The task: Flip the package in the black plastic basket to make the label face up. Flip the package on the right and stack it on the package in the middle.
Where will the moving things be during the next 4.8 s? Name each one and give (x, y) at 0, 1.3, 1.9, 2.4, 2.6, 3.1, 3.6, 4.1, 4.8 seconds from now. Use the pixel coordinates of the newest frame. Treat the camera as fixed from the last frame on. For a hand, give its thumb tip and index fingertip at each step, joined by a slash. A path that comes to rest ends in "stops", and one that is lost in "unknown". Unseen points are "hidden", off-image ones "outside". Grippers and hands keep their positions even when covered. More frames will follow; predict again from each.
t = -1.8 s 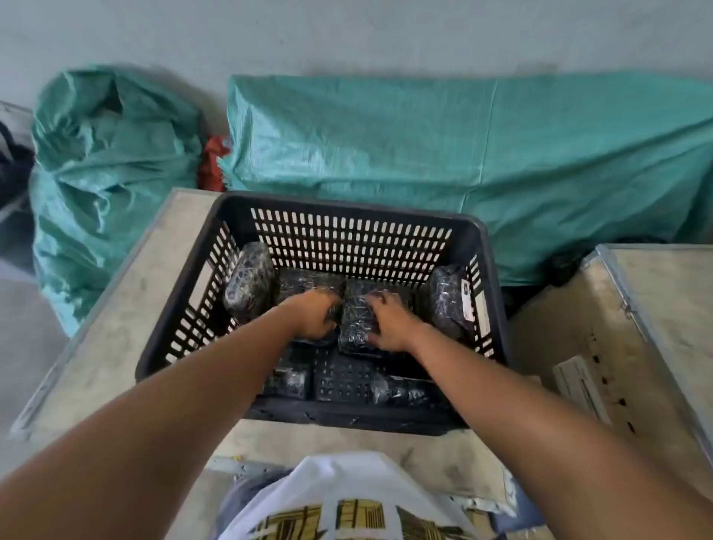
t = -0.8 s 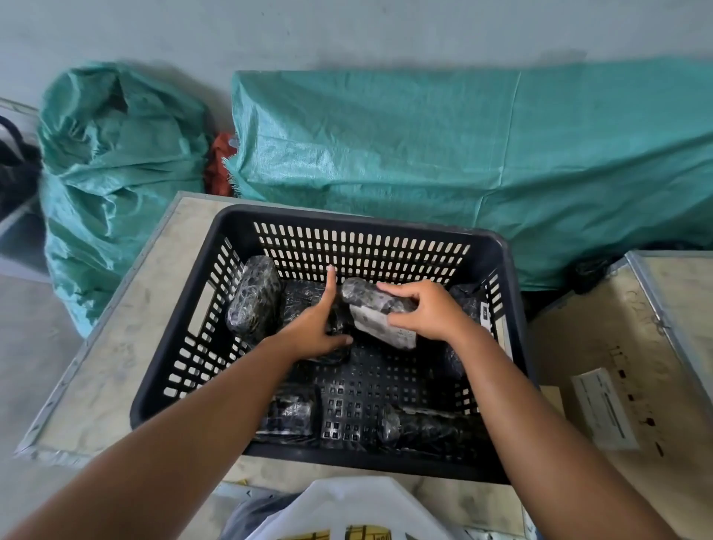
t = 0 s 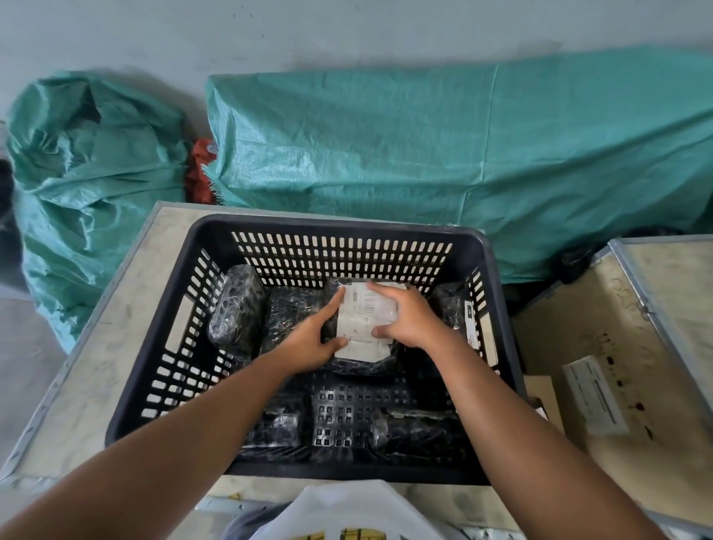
black wrapped package with white label: (364, 325) (376, 336) (378, 342) (378, 342) (378, 342) (378, 342) hidden hidden hidden
dark gray package with red-printed label: (452, 312) (452, 312) (452, 312) (424, 342) (424, 341) (442, 310) (409, 358) (375, 331) (380, 319)
left hand: (346, 341)/(344, 285) (361, 368)/(355, 314) (346, 375)/(358, 320) (348, 377)/(367, 327) (356, 382)/(369, 330) (418, 382)/(385, 275) (370, 337)/(392, 310) (348, 312)/(357, 278) (368, 369)/(361, 301)
right hand: (370, 338)/(369, 284) (380, 362)/(384, 334) (380, 302)/(391, 273) (397, 349)/(413, 295) (405, 340)/(414, 293) (438, 280)/(460, 240) (434, 336)/(442, 266) (380, 359)/(404, 290) (404, 343)/(413, 302)

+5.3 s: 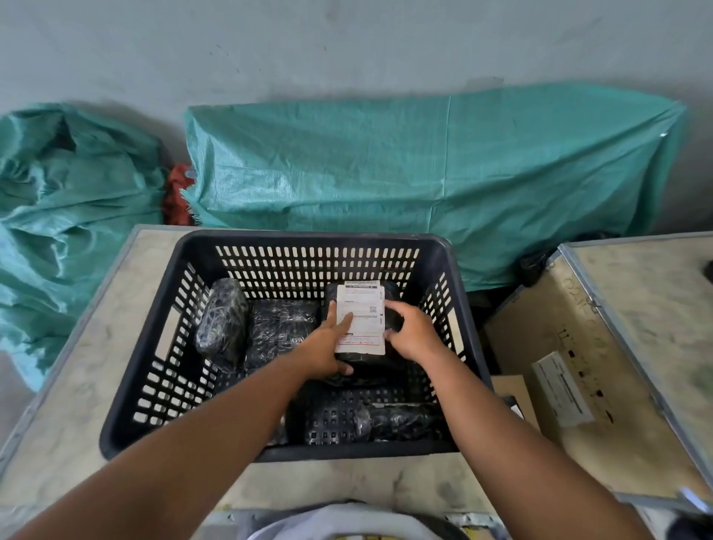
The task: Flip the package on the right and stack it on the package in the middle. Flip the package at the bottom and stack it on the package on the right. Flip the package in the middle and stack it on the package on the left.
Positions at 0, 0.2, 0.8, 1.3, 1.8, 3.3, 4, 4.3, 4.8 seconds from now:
dark gray package with red-printed label: (361, 324) (365, 326) (357, 370) (357, 370) (357, 370) (357, 370) (357, 370) hidden hidden
black wrapped package with barcode label: (401, 422) (401, 422) (392, 404) (374, 398) (365, 310) stops
left hand: (350, 372)/(348, 309) (361, 357)/(364, 306) (356, 429)/(370, 367) (358, 387)/(385, 363) (327, 258)/(329, 217) (364, 351)/(337, 277) (204, 306)/(197, 271) (175, 342)/(172, 303) (168, 344)/(164, 299)
right hand: (385, 335)/(386, 302) (399, 346)/(393, 317) (405, 386)/(395, 384) (397, 384)/(391, 374) (386, 344)/(389, 285) (374, 318)/(383, 275) (319, 312)/(319, 282) (261, 366)/(262, 327) (291, 379)/(255, 338)

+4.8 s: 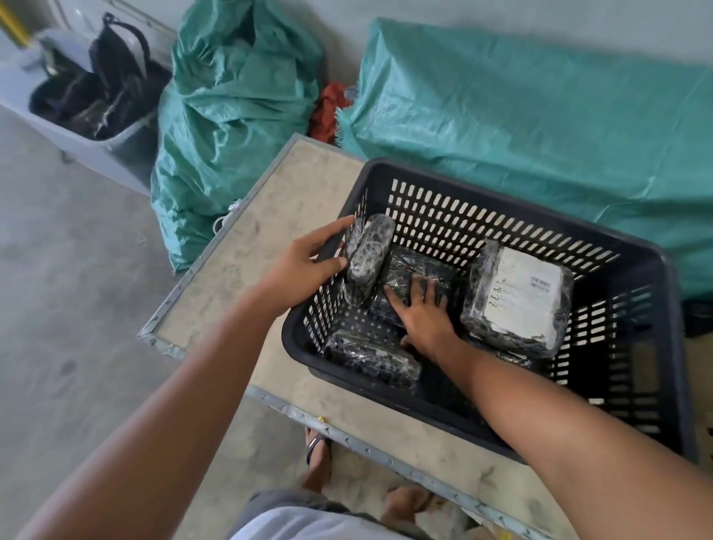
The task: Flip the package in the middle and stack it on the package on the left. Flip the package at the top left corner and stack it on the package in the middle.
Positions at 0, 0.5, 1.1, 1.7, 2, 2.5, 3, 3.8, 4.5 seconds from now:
black wrapped package with folded label: (414, 287) (409, 271) (485, 287) (500, 247) (452, 237) (430, 265) (419, 293) (420, 291) (418, 312)
left hand: (340, 263)/(353, 219) (341, 262)/(350, 219) (385, 242)/(399, 212) (458, 238)/(482, 209) (424, 238)/(443, 208) (411, 281)/(419, 229) (400, 311)/(411, 265) (415, 275)/(428, 240) (352, 253)/(358, 214)
right hand: (408, 334)/(388, 282) (410, 293)/(389, 266) (514, 258)/(507, 227) (575, 211)/(569, 173) (456, 268)/(476, 215) (429, 293)/(448, 246) (424, 312)/(438, 283) (420, 306)/(434, 279) (358, 284)/(363, 239)

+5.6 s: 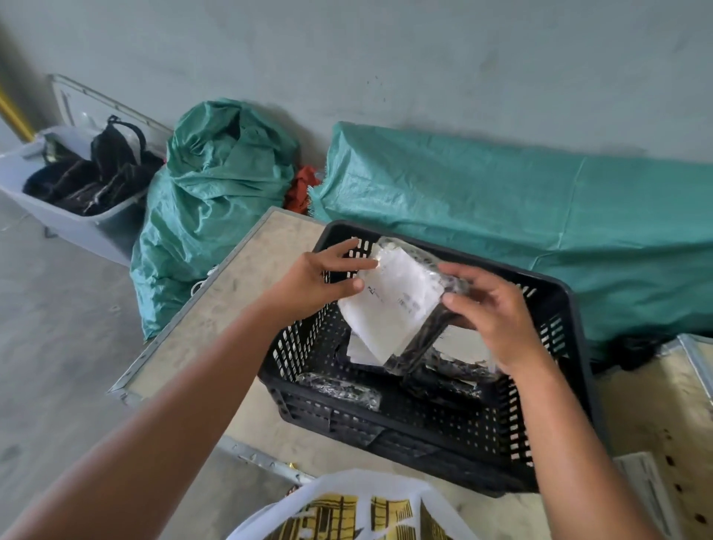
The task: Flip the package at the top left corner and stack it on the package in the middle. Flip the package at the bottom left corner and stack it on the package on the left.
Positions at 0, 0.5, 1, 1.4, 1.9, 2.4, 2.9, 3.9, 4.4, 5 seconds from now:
black wrapped package with barcode label: (399, 303) (406, 273) (383, 301) (382, 316) (379, 322) (377, 320) (369, 351) stops
black wrapped package with barcode label: (339, 391) (339, 391) (339, 391) (339, 391) (339, 391) (339, 391) (346, 390) (368, 368) (408, 314) (400, 297)
left hand: (368, 284)/(375, 259) (376, 277)/(386, 245) (373, 300)/(377, 275) (364, 320)/(380, 287) (364, 321)/(370, 286) (369, 301)/(367, 272) (339, 384)/(352, 367) (341, 357)/(365, 329) (387, 329)/(402, 290) (381, 301)/(389, 264)
right hand: (445, 297)/(439, 267) (463, 276)/(472, 233) (396, 328)/(416, 282) (394, 332)/(407, 291) (396, 332)/(408, 296) (396, 317)/(406, 287) (375, 389)/(366, 362) (389, 358)/(382, 345) (457, 289)/(453, 275) (398, 333)/(420, 287)

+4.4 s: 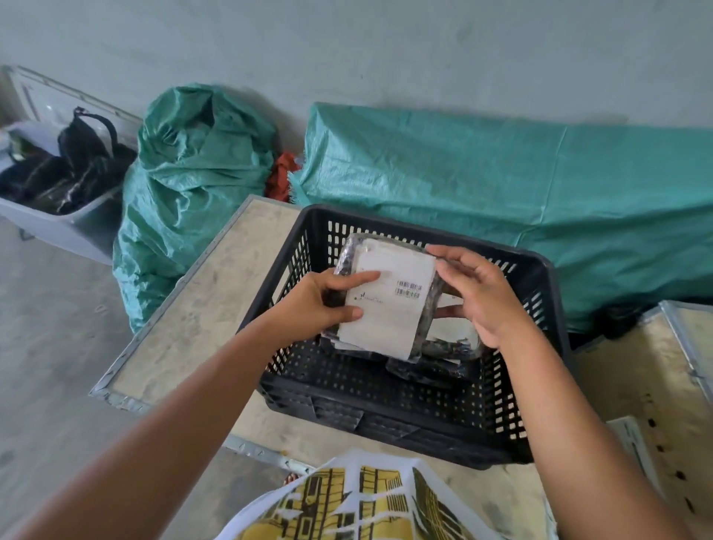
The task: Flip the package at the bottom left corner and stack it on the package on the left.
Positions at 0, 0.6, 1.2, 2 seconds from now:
black wrapped package with barcode label: (383, 296) (379, 280) (369, 291) (366, 289)
left hand: (363, 313)/(376, 272) (360, 285)/(367, 247) (344, 296)/(355, 265) (364, 300)/(359, 264)
right hand: (432, 268)/(428, 254) (378, 316)/(400, 269) (370, 313)/(389, 282) (371, 311)/(389, 279)

